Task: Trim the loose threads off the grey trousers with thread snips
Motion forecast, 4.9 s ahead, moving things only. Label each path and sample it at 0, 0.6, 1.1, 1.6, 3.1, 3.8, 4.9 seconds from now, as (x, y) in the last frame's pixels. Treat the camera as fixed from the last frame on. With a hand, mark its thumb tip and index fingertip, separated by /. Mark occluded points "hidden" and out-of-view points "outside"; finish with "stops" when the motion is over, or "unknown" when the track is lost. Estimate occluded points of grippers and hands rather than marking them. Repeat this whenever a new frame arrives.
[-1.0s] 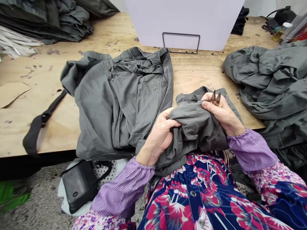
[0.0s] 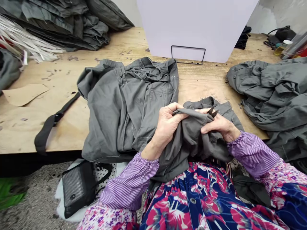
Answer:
grey trousers: (192, 134) (199, 133) (192, 131) (184, 129) (190, 134) (182, 127) (186, 120)
thread snips: (212, 114) (210, 108) (209, 103) (209, 98) hidden hidden (212, 131)
left hand: (190, 113)/(186, 115) (196, 132)/(190, 126) unknown
right hand: (200, 132)/(198, 117) (197, 122)/(201, 118) unknown

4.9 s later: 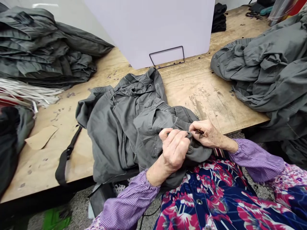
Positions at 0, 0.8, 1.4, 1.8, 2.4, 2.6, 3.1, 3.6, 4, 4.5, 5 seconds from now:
grey trousers: (166, 131) (160, 134) (163, 131) (162, 133) (161, 133) (166, 134) (169, 132) (168, 131) (168, 132) (167, 133) (167, 135)
thread snips: (199, 132) (194, 136) (212, 108) (198, 130) (205, 129) (213, 130) (218, 127) (213, 127) (207, 130) (210, 128) (210, 126)
left hand: (186, 143)/(188, 146) (182, 138)/(180, 140) (173, 149)/(173, 153) (176, 149)/(178, 154) (193, 135)/(193, 130) (198, 142)/(199, 144) (200, 145)/(200, 150) (195, 146)/(198, 146) stops
right hand: (193, 133)/(192, 136) (188, 137)/(187, 141) (202, 110)/(199, 113) (188, 144)/(185, 144) (195, 126)/(196, 128) (202, 133)/(204, 134) (208, 133)/(210, 129) (214, 127)/(208, 124) (208, 133)/(205, 133) (210, 131)/(207, 131) (208, 130)/(205, 128)

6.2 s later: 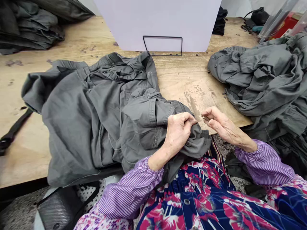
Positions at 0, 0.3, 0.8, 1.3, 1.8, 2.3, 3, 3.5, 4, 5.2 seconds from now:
grey trousers: (161, 130) (161, 128) (159, 130) (155, 134) (151, 134) (145, 136) (144, 134) (144, 134) (145, 135) (141, 137)
thread snips: (205, 119) (199, 121) (196, 122) (196, 117) (191, 120) (178, 109) (185, 121) (193, 132) (178, 129) (178, 130)
left hand: (194, 120)/(196, 125) (193, 117)/(194, 122) (192, 119)/(193, 125) (190, 135)/(179, 138) (182, 133)/(172, 125) (181, 133)/(174, 134) (178, 136)/(172, 134) (171, 137)/(169, 131) (172, 138)/(171, 132) (171, 138)/(171, 133)
right hand: (205, 122)/(202, 120) (199, 124)/(200, 124) (196, 124)/(199, 126) (187, 127)/(189, 120) (183, 126)/(184, 121) (164, 118)/(173, 119) (175, 126)/(181, 131) (188, 145)/(185, 131) (181, 133)/(184, 130) (181, 134)/(181, 128)

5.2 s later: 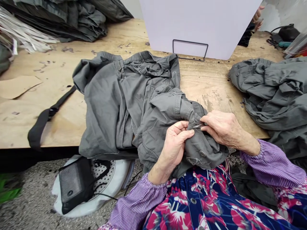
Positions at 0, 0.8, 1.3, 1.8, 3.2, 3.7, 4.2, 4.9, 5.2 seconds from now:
grey trousers: (174, 123) (171, 132) (175, 129) (186, 136) (190, 137) (183, 125) (185, 123) (181, 124) (181, 125)
thread snips: (199, 126) (222, 121) (238, 121) (241, 116) (240, 95) (211, 120) (220, 129) (214, 127) (213, 127)
left hand: (195, 131)/(194, 127) (221, 156)/(221, 151) (199, 132)/(199, 130) (153, 115)/(159, 116) (207, 128)/(192, 121) (211, 126)/(201, 118) (207, 127)/(197, 119) stops
right hand: (202, 130)/(202, 125) (210, 124)/(215, 131) (224, 123)/(227, 131) (227, 116)/(228, 124) (230, 95)/(229, 96) (209, 119)/(210, 123) (219, 133)/(216, 133) (215, 130)/(213, 131) (215, 129)/(213, 132)

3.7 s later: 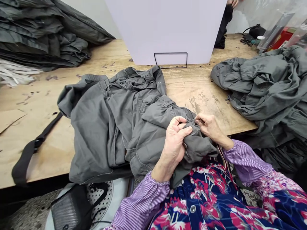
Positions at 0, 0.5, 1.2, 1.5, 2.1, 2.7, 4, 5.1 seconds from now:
grey trousers: (168, 133) (171, 131) (167, 132) (167, 133) (173, 137) (164, 133) (162, 143) (172, 135)
thread snips: (198, 123) (206, 130) (200, 129) (199, 128) (203, 145) (208, 122) (180, 113) (204, 131)
left hand: (194, 129)/(184, 123) (191, 130)/(182, 124) (191, 131)/(183, 126) (191, 131)/(183, 126) (179, 129)/(169, 125) (180, 146)/(177, 138) (169, 137)/(168, 134) (182, 120)/(177, 119)
right hand: (196, 121)/(198, 125) (205, 133)/(203, 134) (201, 131)/(200, 133) (201, 131)/(200, 133) (193, 147)/(198, 153) (191, 125)/(196, 126) (172, 118)/(172, 113) (192, 130)/(191, 129)

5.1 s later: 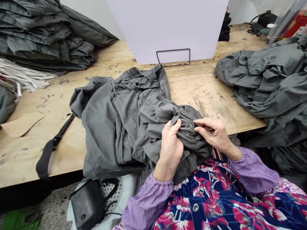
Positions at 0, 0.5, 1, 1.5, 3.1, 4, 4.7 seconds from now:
thread snips: (208, 130) (216, 120) (219, 111) (205, 135) (215, 132) (219, 132) (210, 133)
left hand: (185, 120)/(180, 118) (193, 133)/(185, 124) (185, 136)/(184, 126) (190, 136)/(188, 128) unknown
right hand: (196, 129)/(194, 128) (205, 119)/(207, 124) (208, 108)/(214, 112) (193, 137)/(195, 139) (212, 138)/(217, 145) (221, 135)/(217, 134) (211, 136)/(210, 136)

